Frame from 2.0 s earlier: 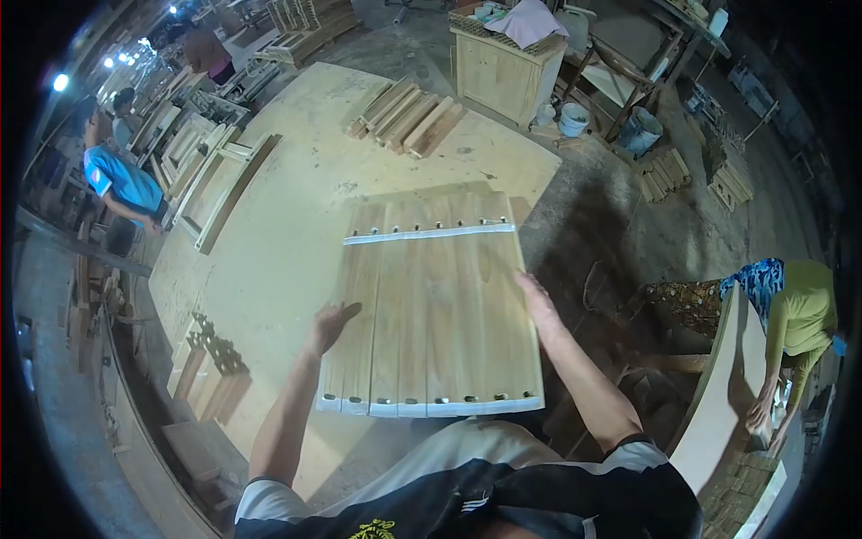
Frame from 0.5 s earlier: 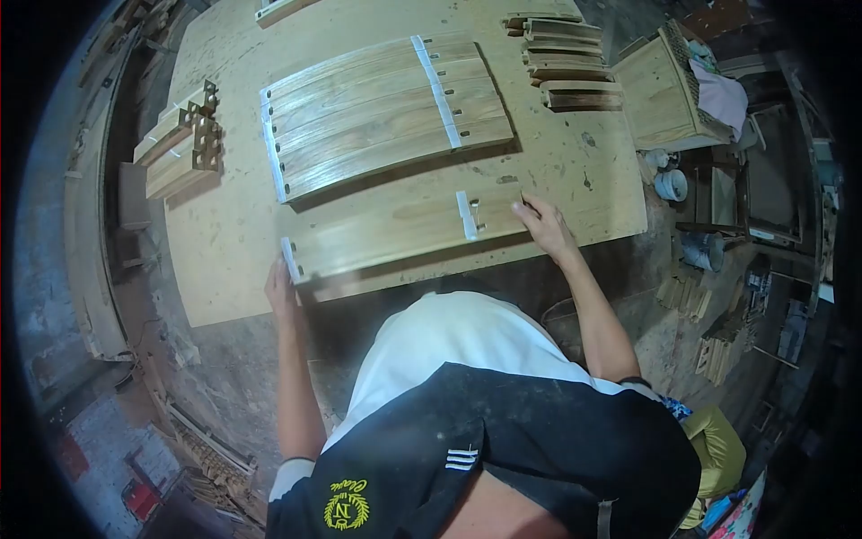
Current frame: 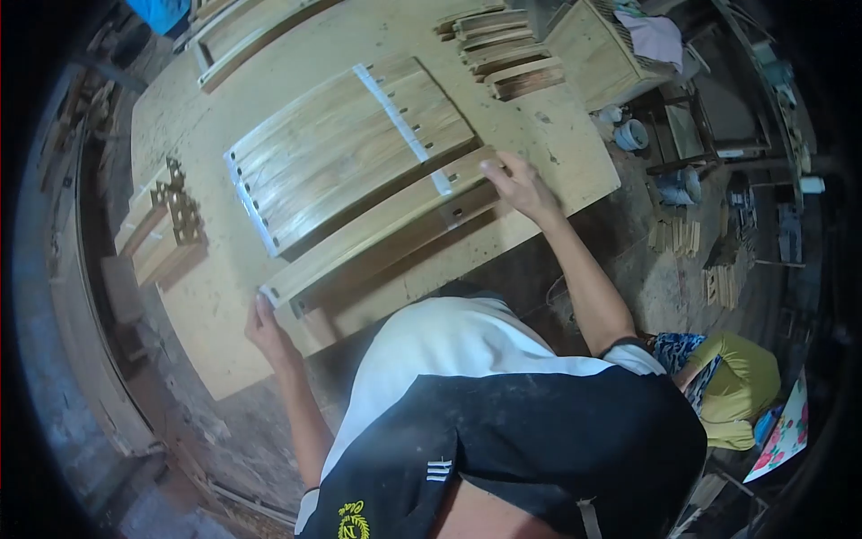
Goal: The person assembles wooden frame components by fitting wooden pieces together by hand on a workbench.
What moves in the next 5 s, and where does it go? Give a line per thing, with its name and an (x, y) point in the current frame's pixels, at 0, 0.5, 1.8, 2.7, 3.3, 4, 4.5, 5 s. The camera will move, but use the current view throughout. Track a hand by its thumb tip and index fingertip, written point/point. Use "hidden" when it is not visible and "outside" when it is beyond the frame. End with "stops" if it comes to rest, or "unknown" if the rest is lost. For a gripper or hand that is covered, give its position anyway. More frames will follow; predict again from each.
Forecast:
long mortised wooden rail: (384, 229) (411, 245) (383, 248) stops
long mortised wooden rail: (396, 229) (399, 219) (365, 229) stops
short grooved wooden crosspiece: (525, 75) (525, 75) (455, 173) (453, 214) stops
short tenoned wooden crosspiece: (151, 222) (151, 222) (151, 222) (151, 222) (142, 240) (254, 295) (261, 306) (242, 291)
left hand: (261, 300)/(270, 290) (414, 270)/(380, 213) (475, 167)/(452, 157) (289, 334)/(251, 316) (270, 392)/(260, 385) (194, 289)/(214, 272) (197, 291)/(213, 268) (194, 345)/(205, 307)
right hand: (489, 164)/(497, 162) (518, 73)/(528, 83) (468, 212)/(461, 187) (285, 265)/(288, 255) (160, 249)/(145, 231) (297, 370)/(263, 332) (310, 359)/(272, 320) (258, 301)/(252, 249)

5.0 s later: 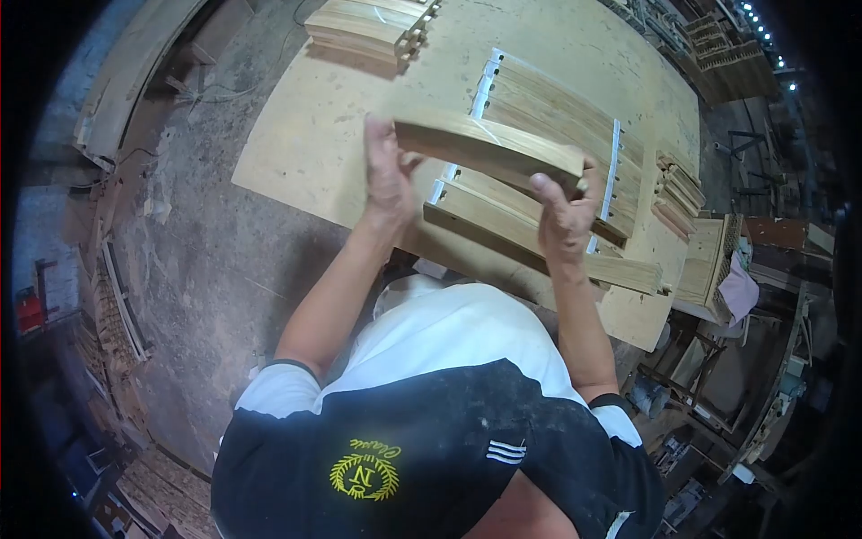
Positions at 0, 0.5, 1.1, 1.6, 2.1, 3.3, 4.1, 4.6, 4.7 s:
long mortised wooden rail: (509, 229) (509, 229) (509, 229) (509, 229) (509, 229) (509, 229) (509, 229) (588, 228) (627, 180)
long mortised wooden rail: (515, 205) (515, 205) (515, 205) (515, 205) (594, 178) (617, 249) (617, 241) (639, 322) (652, 280)
short grooved wooden crosspiece: (626, 274) (626, 274) (626, 274) (626, 274) (626, 274) (626, 274) (626, 274) (657, 284) (678, 244)
short tenoned wooden crosspiece: (488, 148) (483, 165) (472, 184) (420, 177) (419, 178) (419, 178) (419, 178) (407, 150) (429, 85)
left hand: (370, 116)/(405, 108) (421, 160)/(432, 140) (488, 201)/(464, 155) (416, 145)/(421, 149) (341, 125)/(430, 113) (465, 163)/(470, 121) (654, 270)/(598, 207) (584, 308)/(602, 267) (609, 257)/(633, 216)
right hand: (535, 179)/(565, 149) (492, 173)/(512, 122) (459, 202)/(483, 142) (627, 292)/(624, 290) (708, 265)/(699, 249) (710, 303)/(707, 293) (703, 302)/(700, 287) (699, 371)/(699, 328) (716, 345)/(719, 303)

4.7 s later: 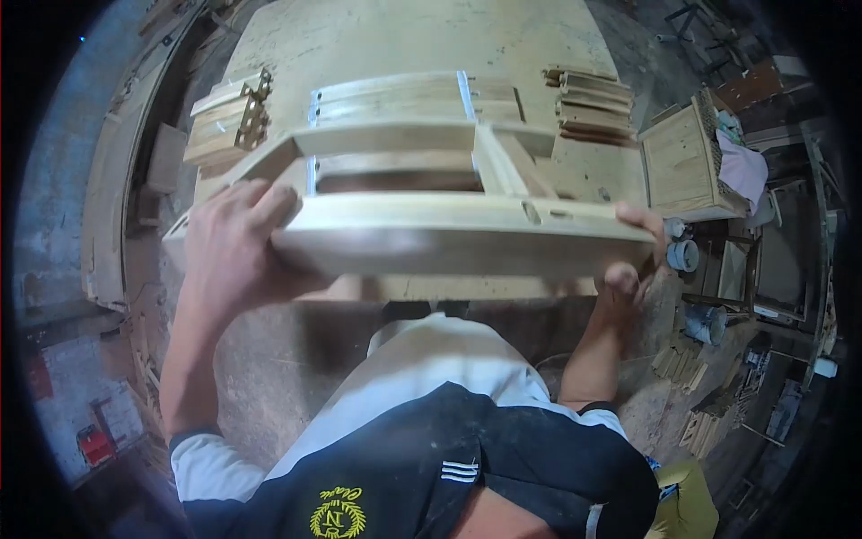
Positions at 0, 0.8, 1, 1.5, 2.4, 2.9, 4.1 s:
long mortised wooden rail: (418, 137) (376, 18) stops
long mortised wooden rail: (431, 240) hidden hidden hidden outside outside hidden
long mortised wooden rail: (411, 163) (411, 163) (418, 179) (424, 246) (432, 220) (421, 220) (421, 220)
long mortised wooden rail: (419, 158) (419, 158) (417, 159) (415, 209) (433, 195) (420, 197) (420, 197)
short grooved wooden crosspiece: (505, 164) hidden hidden hidden outside hidden hidden
short tenoned wooden crosspiece: (263, 164) hidden hidden hidden (343, 5) (343, 5) hidden
short grooved wooden crosspiece: hidden (597, 130) (597, 130) (597, 130) (598, 129) (575, 159) (520, 199)
left hand: (318, 255)/(293, 210) (344, 78)/(320, 63) (299, 160)/(297, 161) (293, 232)/(288, 224) (403, 233)/(409, 171) (501, 190)/(488, 129) (507, 227)/(484, 167)
right hand: (615, 277)/(621, 204) (540, 170)/(551, 169) (521, 156)/(534, 156) (536, 224)/(549, 213) (582, 114)/(585, 132) (551, 192)/(552, 173) (501, 236)/(510, 226)

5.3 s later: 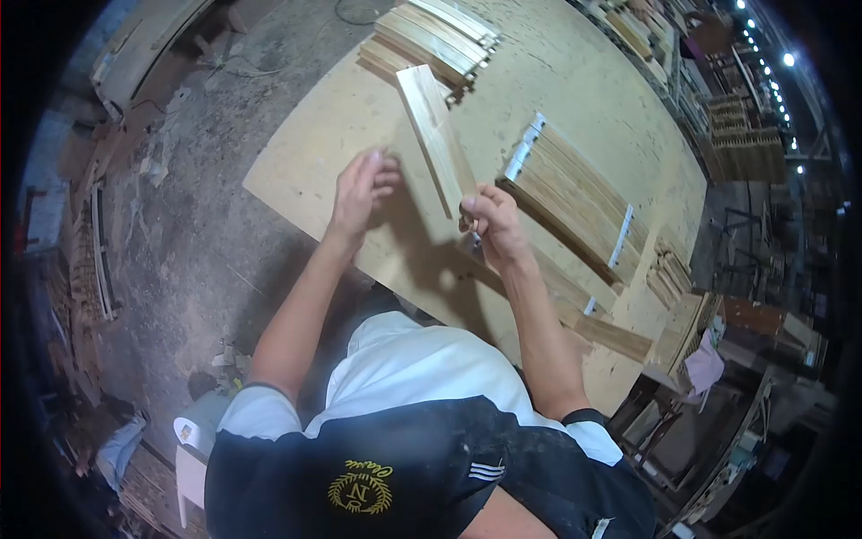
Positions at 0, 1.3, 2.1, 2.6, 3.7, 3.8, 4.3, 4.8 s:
long mortised wooden rail: (555, 307) (555, 307) (555, 307) (555, 307) (555, 307) (555, 307) (579, 325) (610, 248)
long mortised wooden rail: (559, 288) (559, 288) (621, 288) (620, 310) (657, 346) (659, 352) (643, 342) (666, 160)
short grooved wooden crosspiece: (617, 338) (617, 338) (617, 338) (617, 338) (625, 345) (625, 346) (641, 376) hidden
short tenoned wooden crosspiece: (436, 141) (600, 54) stops
left hand: (376, 154)/(392, 153) (478, 216)/(479, 184) (531, 232)/(561, 228) (562, 232)/(565, 200) (641, 358)/(651, 333) (649, 364)/(658, 324) (656, 367)/(630, 332) (664, 175)/(653, 139)
right hand: (463, 199)/(462, 194) (547, 332)/(561, 320) (706, 360)/(699, 353) (693, 363)/(695, 356) (625, 351)/(645, 338) (623, 350)/(645, 337) (621, 352)/(644, 343) (651, 294)/(657, 293)

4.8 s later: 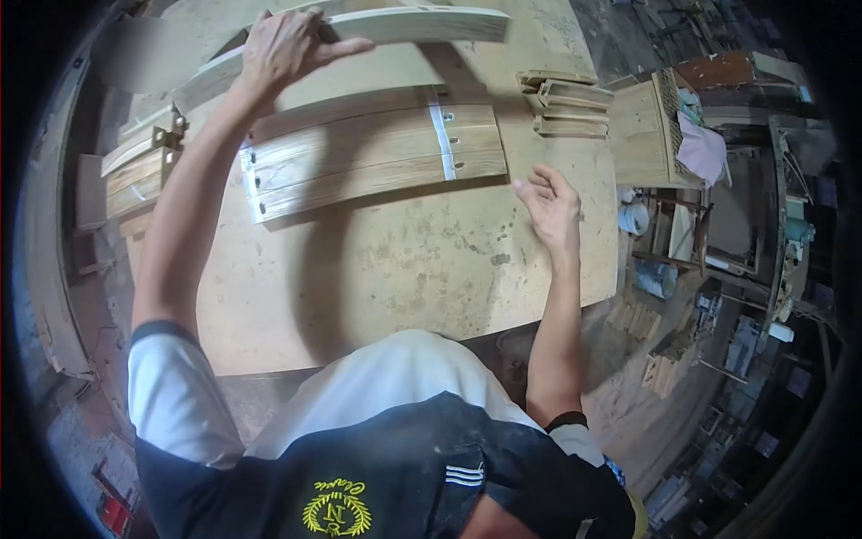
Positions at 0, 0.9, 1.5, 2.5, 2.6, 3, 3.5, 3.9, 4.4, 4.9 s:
long mortised wooden rail: (379, 180) (309, 16) stops
long mortised wooden rail: (353, 27) outside outside stops
long mortised wooden rail: (380, 177) (382, 261) (374, 235) stops
long mortised wooden rail: (376, 147) (376, 231) (373, 218) stops
short grooved wooden crosspiece: (572, 108) (572, 108) (572, 108) (427, 216) (430, 227) (485, 162) (459, 167) (482, 183) (474, 230) (474, 230)
short tenoned wooden crosspiece: hidden (145, 186) (145, 186) (145, 186) (145, 186) (145, 186) (145, 186) (145, 186) (145, 186) (147, 209)
left hand: (369, 45)/(317, 26) (245, 270)/(240, 253) (312, 253)/(277, 199) (413, 196)/(463, 207) (418, 213)/(467, 224) (578, 219)/(543, 184) (539, 210)/(500, 200) (532, 227)/(496, 200) (274, 347)/(243, 328) (201, 365)/(197, 358)
right hand: (516, 181)/(536, 162) (500, 215)/(512, 206) (516, 145)/(522, 153) (489, 320)/(502, 317) (518, 309)/(522, 308) (503, 253)/(503, 223) (485, 243)/(481, 223) (485, 241)/(482, 223) (279, 279)/(280, 258) (152, 216)/(153, 173)

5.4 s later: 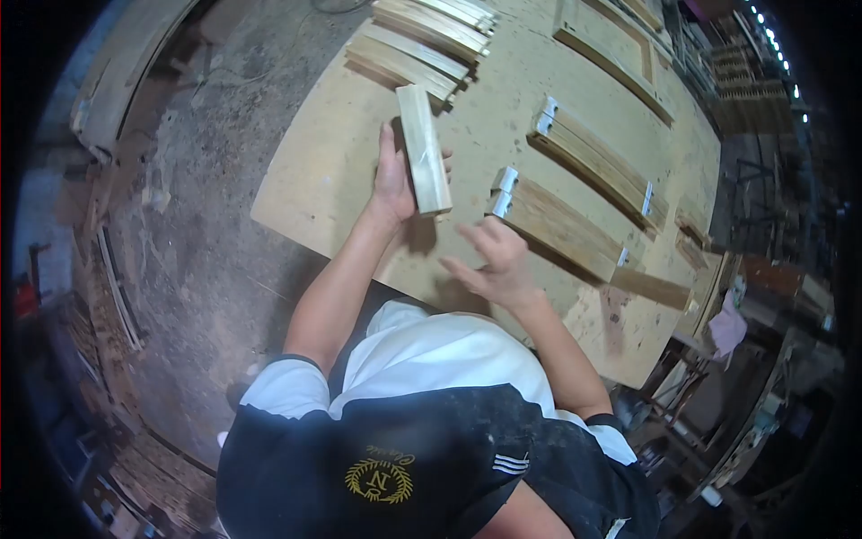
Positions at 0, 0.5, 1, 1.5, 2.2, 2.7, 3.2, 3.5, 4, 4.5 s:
long mortised wooden rail: (555, 245) (555, 245) (555, 245) (555, 245) (555, 245) (555, 245) (555, 245) (555, 245) (555, 245) (639, 172)
long mortised wooden rail: (563, 224) (563, 224) (563, 224) (563, 224) (672, 229) (676, 272) (668, 267) (672, 274) (678, 302) (689, 294)
short grooved wooden crosspiece: (651, 287) (651, 287) (651, 287) (651, 287) (651, 287) (651, 287) (651, 287) (651, 287) (651, 287) (687, 251)
short tenoned wooden crosspiece: (423, 148) (544, 161) (550, 182) (522, 203) (522, 203) (522, 203) (522, 203) (522, 203) (522, 203) (574, 114)
left hand: (379, 126)/(439, 133) (576, 161)/(580, 148) (615, 191)/(600, 175) (557, 178)/(550, 145) (609, 146)/(605, 155) (609, 178)/(610, 165) (594, 206)/(585, 159) (634, 204)/(633, 151) (670, 333)/(670, 264) (660, 265)/(682, 248)
right hand: (455, 249)/(466, 222) (521, 224)/(537, 193) (518, 222)/(543, 195) (573, 274)/(591, 256) (736, 312)/(726, 290) (734, 324)/(725, 332) (724, 314)/(722, 308) (721, 320)/(717, 314) (717, 339)/(715, 327) (725, 366)/(732, 329)

